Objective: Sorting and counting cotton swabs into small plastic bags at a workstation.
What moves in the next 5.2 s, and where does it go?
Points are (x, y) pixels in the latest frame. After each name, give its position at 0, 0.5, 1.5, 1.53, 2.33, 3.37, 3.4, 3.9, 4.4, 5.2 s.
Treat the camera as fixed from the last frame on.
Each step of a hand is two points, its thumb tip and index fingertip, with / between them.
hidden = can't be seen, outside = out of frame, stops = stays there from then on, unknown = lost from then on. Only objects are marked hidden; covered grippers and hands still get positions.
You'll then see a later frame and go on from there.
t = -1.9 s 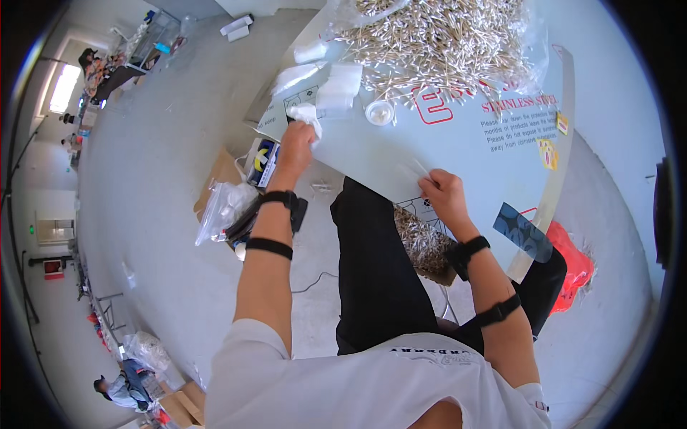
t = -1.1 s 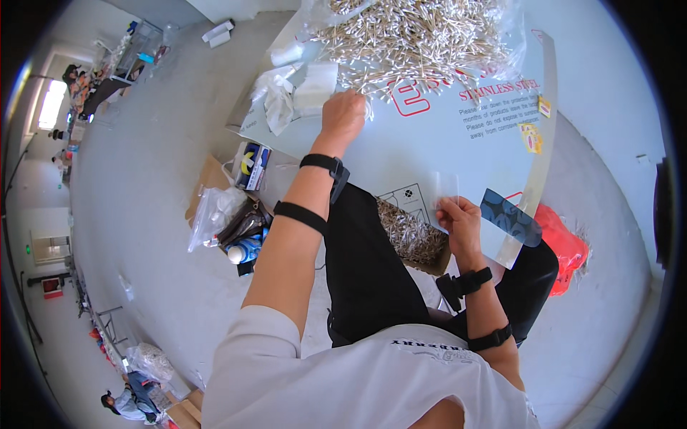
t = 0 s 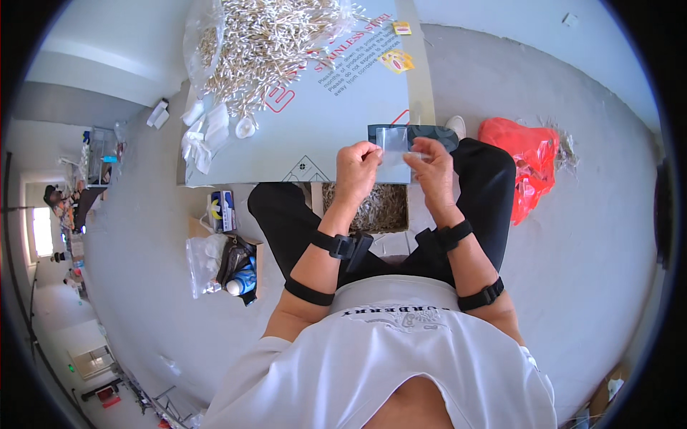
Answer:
small clear plastic bag: (394, 148) (407, 160) (469, 154) (476, 144) (464, 134) (450, 140) stops
left hand: (383, 151)/(382, 156) (393, 163)/(392, 167) (437, 147)/(447, 140) (440, 145)/(450, 138) (447, 128)/(450, 124) (419, 125)/(418, 121) (417, 125)/(416, 120) (277, 83)/(275, 63) (270, 49)/(270, 41) (285, 46)/(275, 37)
right hand: (402, 157)/(407, 146) (426, 156)/(434, 158) (447, 161)/(450, 165) (452, 157)/(455, 161) (456, 145)/(456, 147) (427, 154)/(433, 166) (429, 156)/(434, 166) (401, 157)/(407, 166) (382, 152)/(389, 160) (362, 124)/(367, 123)

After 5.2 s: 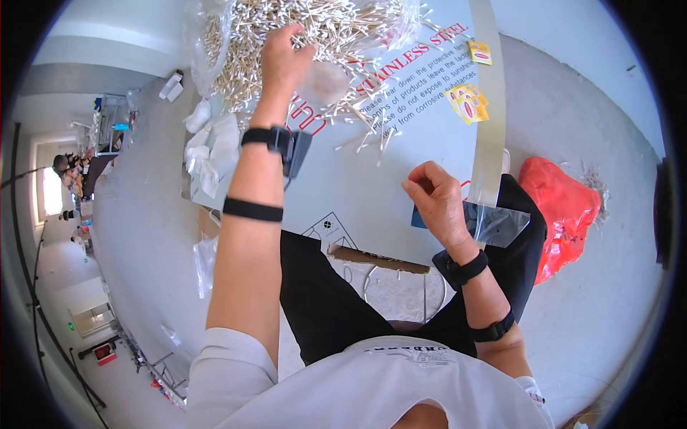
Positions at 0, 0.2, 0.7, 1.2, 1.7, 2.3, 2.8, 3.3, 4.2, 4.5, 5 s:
small bunch of cotton swabs: hidden hidden hidden hidden hidden hidden hidden (329, 131) (327, 131) (318, 128) (298, 132)
left hand: (318, 47)/(305, 32) (321, 33)/(304, 6) (299, 51)/(295, 24) (348, 160)/(348, 154) (323, 136)/(327, 132) (318, 130)/(314, 117) (315, 129)/(313, 125) (330, 126)/(346, 131) (335, 128)/(342, 138) (330, 125)/(337, 124) (308, 124)/(316, 122)
right hand: (409, 186)/(416, 185) (405, 197)/(411, 191) (402, 152)/(402, 138) (367, 91)/(365, 87) (363, 94)/(368, 91) (369, 134)/(369, 132) (333, 87)/(331, 87) (345, 133)/(346, 128) (388, 174)/(393, 166) (383, 115)/(383, 110) (376, 104)/(376, 96)

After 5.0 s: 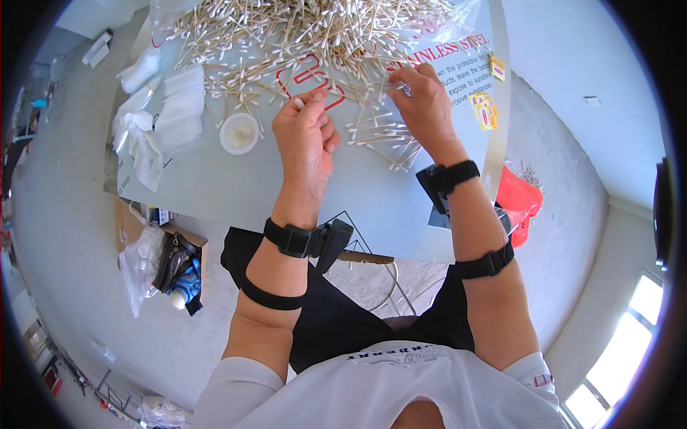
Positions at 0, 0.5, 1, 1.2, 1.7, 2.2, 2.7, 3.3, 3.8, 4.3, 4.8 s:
small bunch of cotton swabs: (299, 103) (304, 103) (294, 106) (293, 106) (320, 104) (296, 102) (296, 102) (304, 103) (310, 101) (307, 100) (303, 102)
left hand: (320, 95)/(327, 94) (325, 95)/(330, 95) (312, 95)/(317, 95) (309, 96)/(319, 93) (332, 89)/(352, 92) (302, 88)/(318, 103) (302, 88)/(318, 103) (312, 87)/(328, 103) (320, 88)/(335, 103) (314, 86)/(329, 104) (315, 87)/(323, 103)
right hand: (399, 89)/(399, 80) (406, 111)/(409, 115) (359, 98)/(375, 88) (354, 89)/(354, 86) (368, 98)/(368, 101) (417, 156)/(417, 145) (411, 145)/(414, 134) (422, 117)/(423, 121) (414, 138)/(415, 140) (417, 89)/(427, 93) (433, 127)/(433, 123)

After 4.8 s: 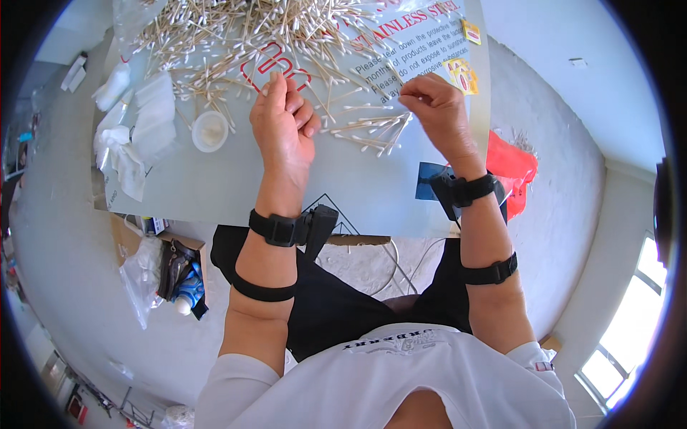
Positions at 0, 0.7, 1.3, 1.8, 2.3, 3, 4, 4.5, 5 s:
small bunch of cotton swabs: (268, 90) (312, 92) (301, 91) (298, 90) (300, 90) (264, 90) (268, 91) (258, 95) (256, 98)
single wooden cotton swab: hidden (366, 105) (359, 101) (353, 107) (353, 103) (392, 163) stops
left hand: (278, 74)/(289, 88) (351, 88)/(353, 83) (340, 83)/(338, 87) (341, 85)/(334, 92) (344, 85)/(335, 93) (293, 72)/(296, 75) (296, 74)/(296, 79) (270, 77)/(287, 80) (274, 77)/(284, 77)
right hand: (409, 98)/(408, 93) (382, 114)/(385, 117) (378, 110)/(382, 106) (381, 94)/(366, 107) (360, 112)/(364, 118) (408, 165)/(412, 158) (411, 129)/(412, 124) (409, 105)/(413, 95) (386, 161)/(393, 153)

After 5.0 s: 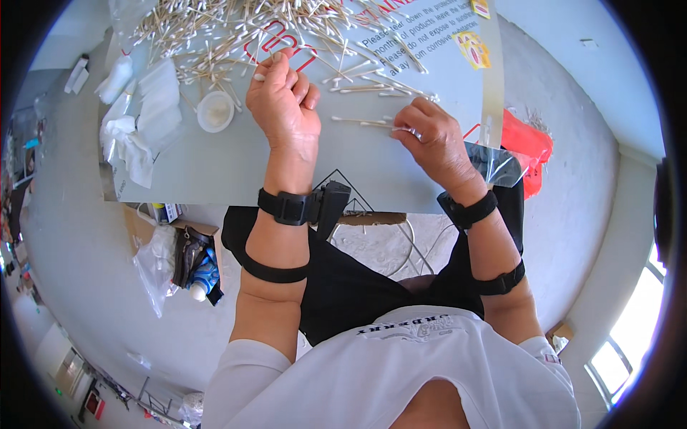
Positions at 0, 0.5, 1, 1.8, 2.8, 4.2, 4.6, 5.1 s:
small bunch of cotton swabs: (262, 76) (263, 76) (284, 68) (304, 64) (264, 68) (267, 69) stops
left hand: (279, 54)/(290, 54) (281, 54)/(289, 53) (305, 51)/(310, 55) (330, 56)/(333, 70) (282, 51)/(282, 69) (288, 58)/(288, 64) stops
right hand: (399, 136)/(406, 127) (369, 114)/(373, 108) (372, 84)/(374, 92) (377, 77)/(379, 83) (356, 77)/(346, 60) (335, 19)/(357, 11) (381, 42)/(388, 40) (419, 52)/(418, 47)

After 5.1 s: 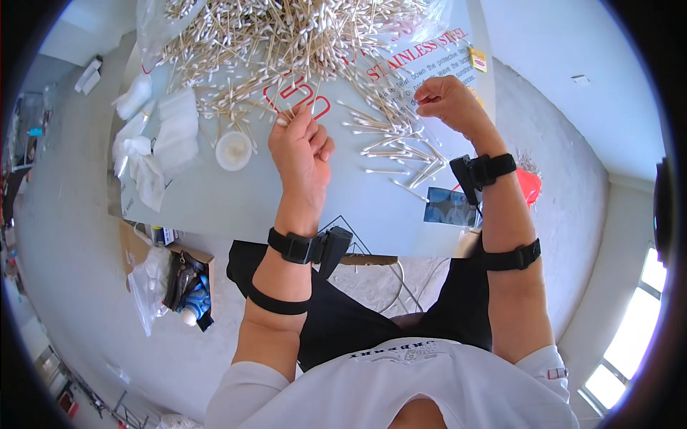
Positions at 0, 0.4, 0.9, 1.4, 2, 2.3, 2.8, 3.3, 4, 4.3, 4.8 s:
small bunch of cotton swabs: (288, 116) (291, 116) (297, 114) (313, 114) (300, 110) (300, 111) (300, 111) (303, 111) (301, 113) (297, 114) (291, 118)
left hand: (307, 107)/(303, 114) (308, 108)/(308, 119) (309, 106)/(319, 111) (326, 106)/(340, 119) (304, 104)/(322, 113) (311, 104)/(323, 112) (309, 106)/(322, 111) (319, 105)/(324, 115) (306, 100)/(320, 115) (301, 101)/(316, 113) (292, 103)/(308, 120)
right hand: (420, 107)/(419, 102) (374, 84)/(377, 83) (403, 40)/(400, 38) (348, 84)/(350, 88) (337, 45)/(346, 52) (382, 88)/(384, 89) (395, 70)/(390, 64) (392, 76)/(399, 74) (412, 124)/(417, 111) (404, 138)/(402, 129) (363, 73)/(370, 67)

